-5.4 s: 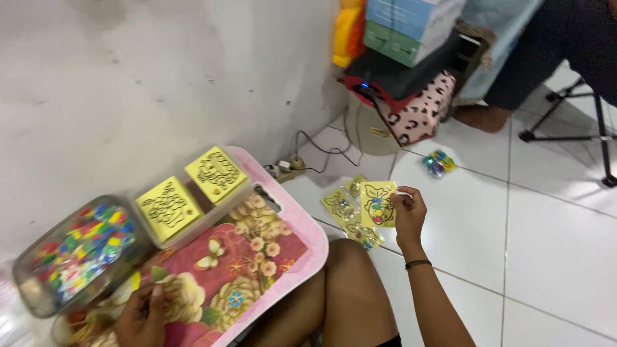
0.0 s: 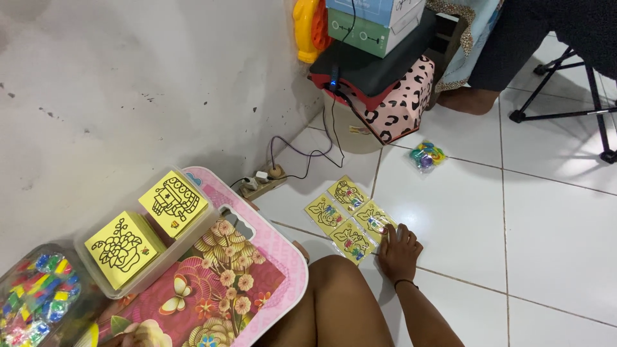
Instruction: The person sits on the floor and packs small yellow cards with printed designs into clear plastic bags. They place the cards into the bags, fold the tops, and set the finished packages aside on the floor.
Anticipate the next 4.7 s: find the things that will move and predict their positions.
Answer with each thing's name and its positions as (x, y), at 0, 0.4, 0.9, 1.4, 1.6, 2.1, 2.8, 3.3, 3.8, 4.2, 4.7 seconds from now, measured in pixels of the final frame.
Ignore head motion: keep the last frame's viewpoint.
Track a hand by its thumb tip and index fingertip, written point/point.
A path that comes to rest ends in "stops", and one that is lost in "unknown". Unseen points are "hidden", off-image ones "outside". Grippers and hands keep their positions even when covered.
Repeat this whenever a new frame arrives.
bagged yellow card with colorful packets: (375, 221) (372, 219) (351, 261) stops
clear plastic bag: hidden hidden hidden hidden hidden hidden hidden hidden hidden outside (141, 330)
left hand: (129, 324)/(126, 330) (130, 342)/(134, 337) outside/(141, 343) outside outside outside/(100, 343) outside outside outside outside outside
right hand: (386, 239)/(387, 228) (384, 234)/(389, 222) (360, 209)/(335, 213) outside outside outside/(122, 337) outside/(111, 332) outside/(113, 334) outside/(123, 333) (141, 327)/(131, 304) (162, 302)/(181, 245)

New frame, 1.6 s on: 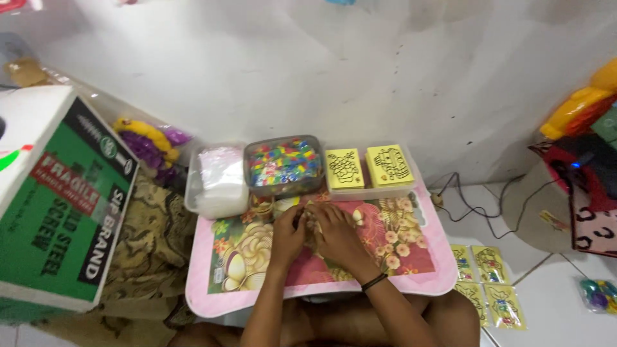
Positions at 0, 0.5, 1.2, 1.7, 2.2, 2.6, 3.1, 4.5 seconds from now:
clear plastic bag: hidden hidden hidden hidden hidden (326, 214) (344, 218) (338, 223)
left hand: (304, 214)/(307, 207) (311, 216)/(314, 208) (230, 177)/(243, 171) (215, 194)/(222, 198) (227, 182)/(239, 173) (309, 215)/(325, 212) (317, 237)/(327, 238) (314, 220)/(314, 229)
right hand: (315, 236)/(307, 209) (320, 243)/(317, 216) (314, 237)/(315, 208) (315, 238)/(314, 210) (316, 237)/(316, 214) (346, 217)/(341, 201) (363, 213)/(393, 190) (371, 207)/(367, 213)

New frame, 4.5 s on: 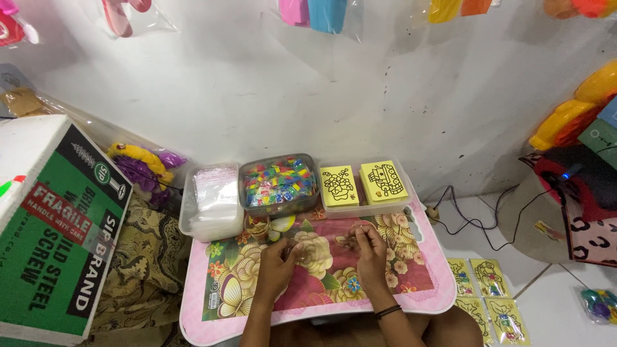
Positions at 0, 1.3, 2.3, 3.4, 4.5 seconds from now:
right hand: (358, 230)/(354, 235) (346, 239)/(335, 245) (361, 232)/(351, 244) (372, 230)/(352, 224) (379, 215)/(378, 209)

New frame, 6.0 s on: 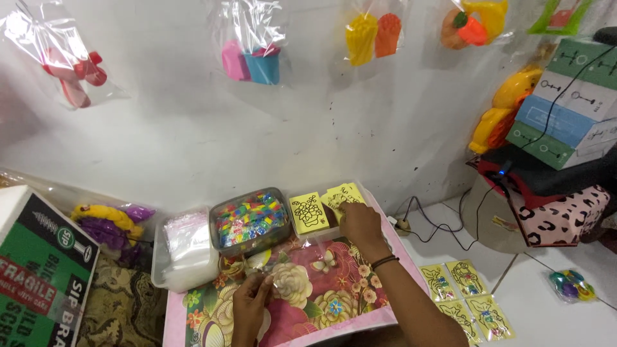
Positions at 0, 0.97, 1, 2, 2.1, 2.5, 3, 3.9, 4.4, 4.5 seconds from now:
yellow card with tank drawing: (343, 200) (354, 204) (355, 207) (338, 248) (342, 245) (337, 253) (337, 256) (335, 264) (332, 272) (328, 274)
right hand: (347, 219)/(340, 212) (368, 212)/(357, 205) (371, 215)/(360, 207) (347, 247)/(356, 235) (352, 244)/(361, 226) (348, 245)/(351, 238) (346, 253)/(347, 236) (343, 247)/(348, 238) (335, 254)/(340, 244) (324, 266)/(334, 240)

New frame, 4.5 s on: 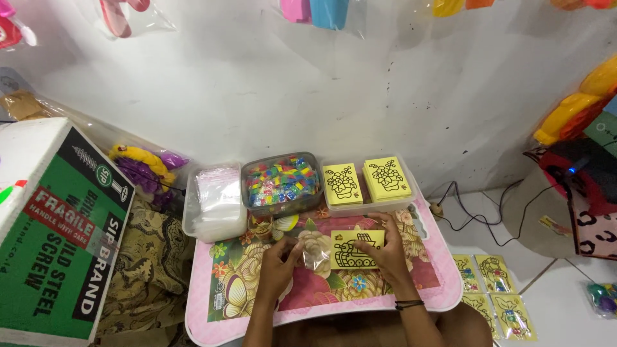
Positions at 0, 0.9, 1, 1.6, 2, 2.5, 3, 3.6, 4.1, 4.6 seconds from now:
clear plastic bag: (323, 249) (317, 243) (316, 243) (315, 241) (312, 240) stops
yellow card with tank drawing: (358, 250) (327, 241) (324, 240) (321, 238) (320, 237) (322, 238) (321, 238) (317, 235) stops
left hand: (302, 243)/(304, 251) (308, 246)/(304, 254) (305, 244)/(303, 251) (305, 246)/(305, 243) (302, 246)/(303, 238) stops
right hand: (355, 242)/(367, 217) (351, 230)/(349, 226) (346, 234)/(347, 223) (342, 237)/(344, 231) (342, 237)/(343, 225) (343, 238)/(345, 230) (343, 236)/(343, 231) stops

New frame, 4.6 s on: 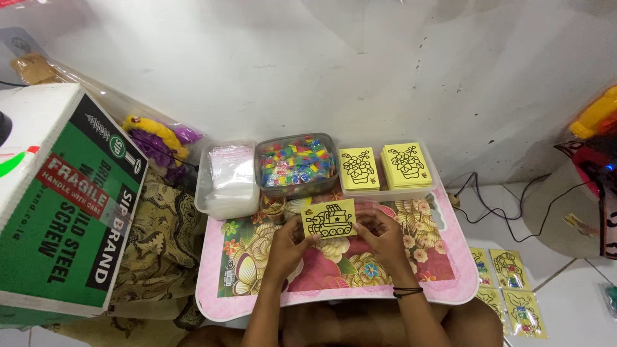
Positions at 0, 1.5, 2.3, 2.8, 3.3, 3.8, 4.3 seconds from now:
clear plastic bag: (325, 221) (328, 221) (337, 227) (337, 223) stops
left hand: (322, 236)/(317, 219) (319, 234)/(315, 220) (303, 223)/(312, 232) (308, 224)/(317, 219) stops
right hand: (353, 225)/(355, 213) (353, 226)/(350, 215) (370, 214)/(355, 224) (369, 216)/(357, 208) (372, 215)/(354, 214) stops

